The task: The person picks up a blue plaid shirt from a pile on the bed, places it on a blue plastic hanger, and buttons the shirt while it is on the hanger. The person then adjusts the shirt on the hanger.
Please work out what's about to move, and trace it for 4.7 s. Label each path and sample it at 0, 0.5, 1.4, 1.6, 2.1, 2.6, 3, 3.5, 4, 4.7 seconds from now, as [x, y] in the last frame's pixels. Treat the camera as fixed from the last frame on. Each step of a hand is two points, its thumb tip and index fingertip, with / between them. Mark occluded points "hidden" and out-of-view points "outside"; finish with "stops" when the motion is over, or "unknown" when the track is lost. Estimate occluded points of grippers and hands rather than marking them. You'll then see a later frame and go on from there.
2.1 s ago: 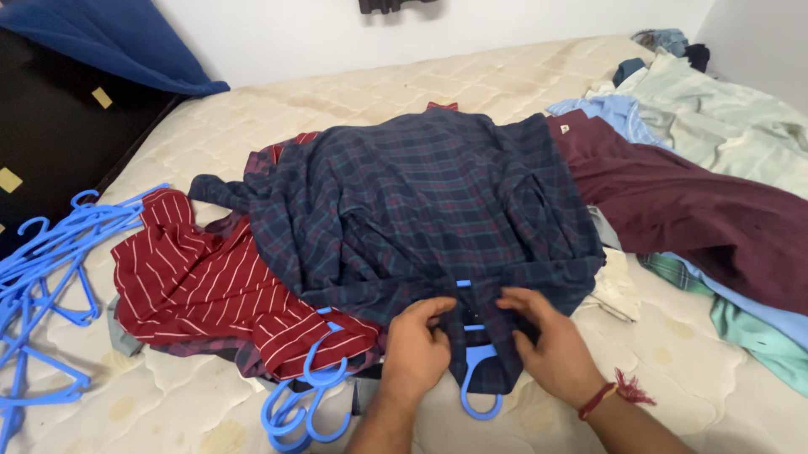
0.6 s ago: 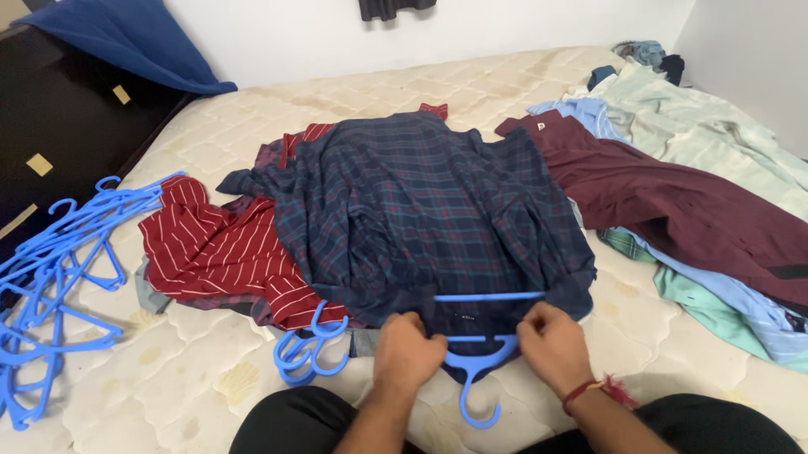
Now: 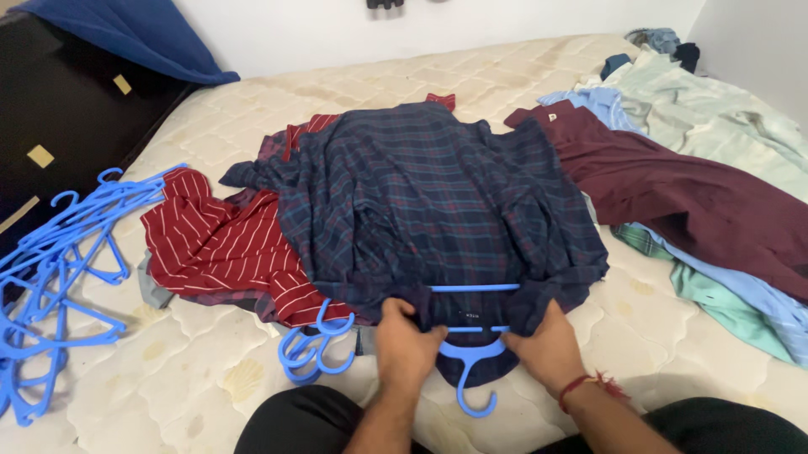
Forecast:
dark blue plaid shirt: [433, 218] [434, 217] [433, 215] [433, 215] [430, 209] [431, 216] [434, 217] [418, 210] [419, 202] [421, 200]
blue plastic hanger: [471, 334] [469, 332] [471, 319] [470, 320] [457, 311] [451, 315] [450, 310] [433, 305] [394, 269] [399, 273]
left hand: [437, 328]/[413, 313] [451, 350]/[433, 323] [412, 337]/[408, 320] [437, 313]/[431, 309] [456, 297]/[442, 296] [453, 312]/[412, 294] [463, 323]/[415, 291] [491, 273]/[477, 246] [456, 278]/[442, 273] [465, 282]/[440, 280]
right hand: [504, 334]/[522, 304] [511, 330]/[510, 307] [541, 345]/[550, 335] [531, 312]/[529, 298] [479, 322]/[482, 303] [514, 313]/[534, 269] [570, 255]/[621, 259] [570, 218]/[579, 226] [545, 196]/[580, 179] [572, 116]/[567, 110]

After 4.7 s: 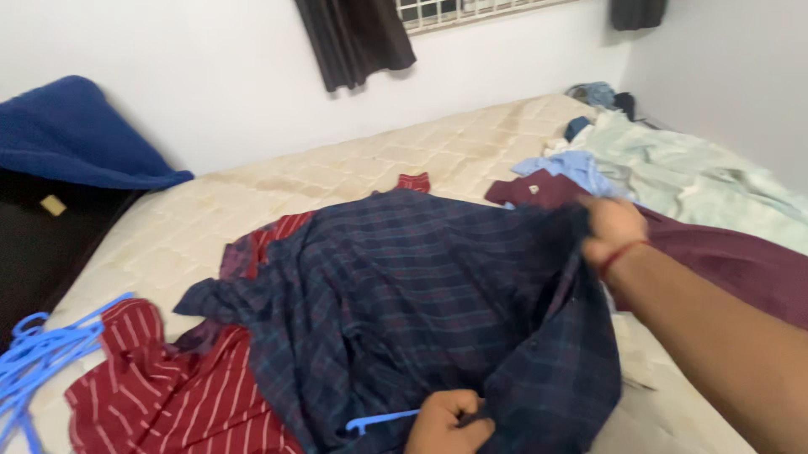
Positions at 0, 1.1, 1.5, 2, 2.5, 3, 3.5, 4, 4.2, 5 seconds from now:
dark blue plaid shirt: [417, 322] [401, 321] [397, 329] [408, 343] [399, 339] [417, 347] [432, 344] [431, 352] [437, 356] [473, 402]
blue plastic hanger: [404, 422] [418, 440] [397, 439] outside outside outside outside outside outside outside
left hand: [489, 425]/[458, 428] [469, 417]/[455, 432] [481, 408]/[453, 421] [312, 394]/[257, 398] [253, 388]/[256, 393] [248, 312]/[235, 306] [404, 257]/[394, 238] outside/[438, 437] outside outside
right hand: [569, 206]/[561, 198] [474, 225]/[477, 216] [465, 303]/[463, 293] [489, 419]/[478, 415] [362, 442]/[364, 421] [446, 447]/[443, 430] outside/[444, 451] outside/[466, 400] outside/[506, 452] outside

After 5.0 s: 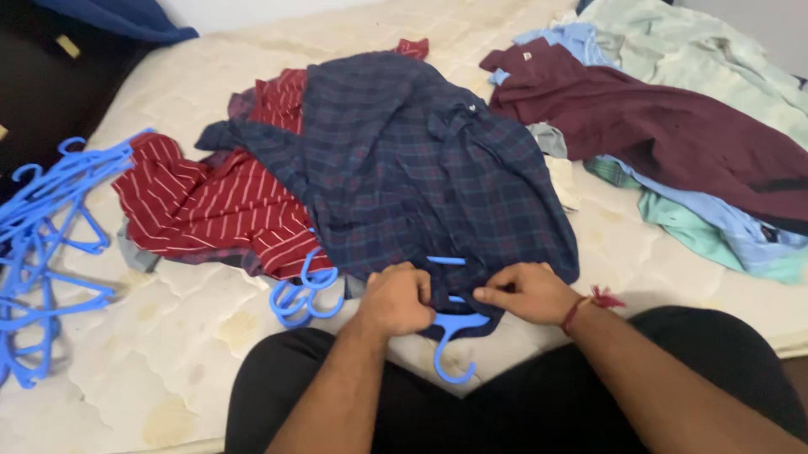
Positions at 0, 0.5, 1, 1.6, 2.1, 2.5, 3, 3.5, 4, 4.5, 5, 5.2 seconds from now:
blue plastic hanger: [452, 305] [454, 309] [435, 308] [437, 306] [437, 304] [432, 300] [440, 310] [437, 301] stops
left hand: [427, 316]/[422, 307] [436, 264]/[412, 271] [418, 289]/[401, 248] [409, 275]/[403, 257] [407, 258]/[403, 248] [411, 243]/[402, 249] [411, 259]/[399, 265] [424, 250]/[415, 257] [427, 258]/[425, 262] [427, 256]/[426, 262] [426, 251]/[424, 255] [423, 245]/[420, 244]
right hand: [478, 300]/[490, 299] [474, 274]/[482, 259] [454, 279]/[452, 266] [456, 296]/[445, 281] [446, 267]/[443, 252] [447, 254]/[447, 252] [456, 273]/[456, 266] [458, 258]/[456, 257] [451, 271]/[444, 256] [458, 266]/[443, 262] [462, 267]/[441, 262] [456, 277]/[439, 271]

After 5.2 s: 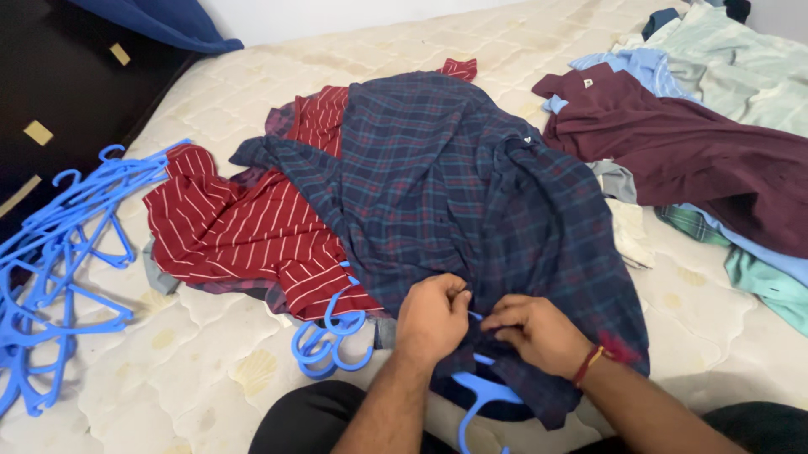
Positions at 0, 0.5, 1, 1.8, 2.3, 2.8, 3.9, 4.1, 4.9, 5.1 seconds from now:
left hand: [466, 297]/[462, 293] [467, 310]/[461, 310] [478, 309]/[471, 303] [485, 318]/[475, 316] [488, 322]/[477, 321] [479, 318]/[481, 325] [472, 315]/[474, 321] [470, 308]/[469, 320] [473, 309]/[477, 314] [477, 302]/[478, 310]
right hand: [502, 336]/[483, 327] [499, 324]/[492, 315] [496, 311]/[493, 301] [493, 315]/[491, 310] [487, 316]/[476, 305] [491, 319]/[487, 312] [485, 316]/[483, 314] [484, 321]/[481, 316] [488, 313]/[484, 307] [491, 309]/[487, 300]

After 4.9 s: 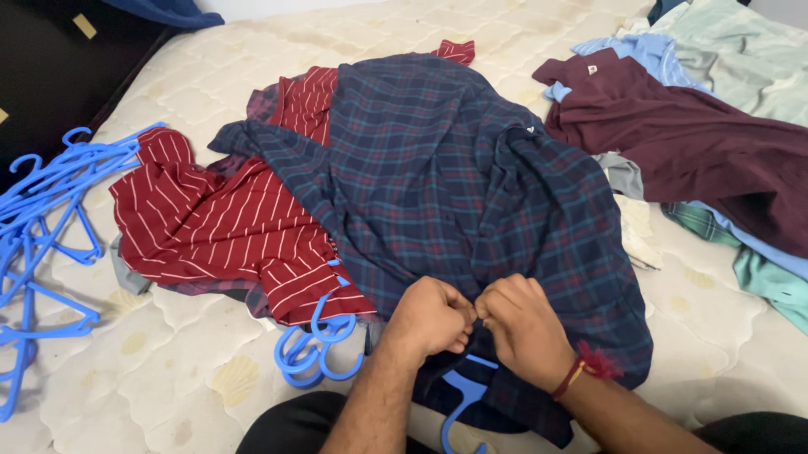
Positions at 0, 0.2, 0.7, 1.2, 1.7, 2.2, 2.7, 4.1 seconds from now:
dark blue plaid shirt: [472, 223] [474, 220] [471, 219] [477, 225] [474, 233] [473, 243] [483, 254] [483, 243]
blue plastic hanger: [478, 366] [478, 361] [478, 360] [483, 361] [476, 363] [497, 369] [503, 379] [494, 375]
left hand: [470, 312]/[474, 318] [474, 304]/[475, 313] [472, 303]/[473, 313] [458, 291]/[451, 288] [418, 334]/[433, 334] [433, 378]/[429, 358] [451, 427]/[454, 380] [437, 353]/[420, 336]
right hand: [487, 319]/[483, 312] [490, 314]/[486, 306] [490, 312]/[483, 306] [515, 314]/[521, 305] [580, 361]/[579, 316] [586, 328]/[642, 276] [567, 372]/[583, 326] [561, 353]/[550, 342]

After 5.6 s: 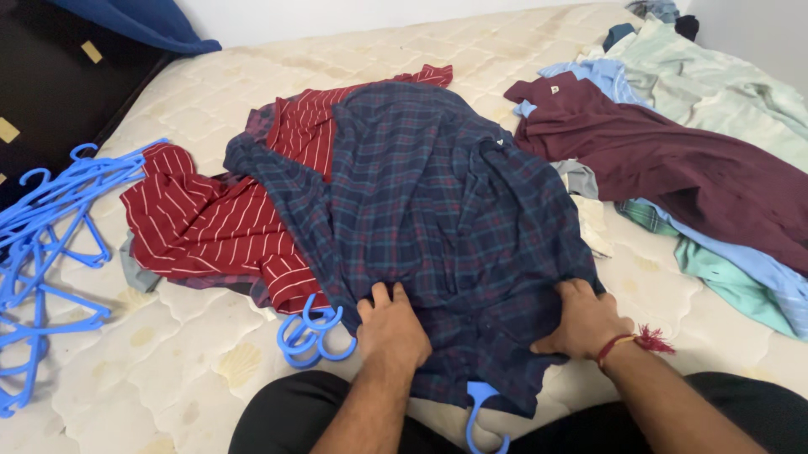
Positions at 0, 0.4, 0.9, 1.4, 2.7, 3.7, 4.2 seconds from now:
blue plastic hanger: [480, 372] [483, 378] [482, 393] [481, 397] [481, 400] [478, 384] [477, 383]
left hand: [413, 339]/[394, 282] [430, 325]/[417, 311] [418, 359]/[416, 354] [454, 299]/[436, 300] [444, 298]/[430, 304] [458, 284]/[454, 291] [460, 277]/[459, 289]
right hand: [536, 354]/[561, 288] [538, 342]/[565, 298] [524, 368]/[541, 366] [478, 318]/[480, 301] [470, 308]/[470, 304] [475, 296]/[469, 293] [467, 288]/[464, 286]

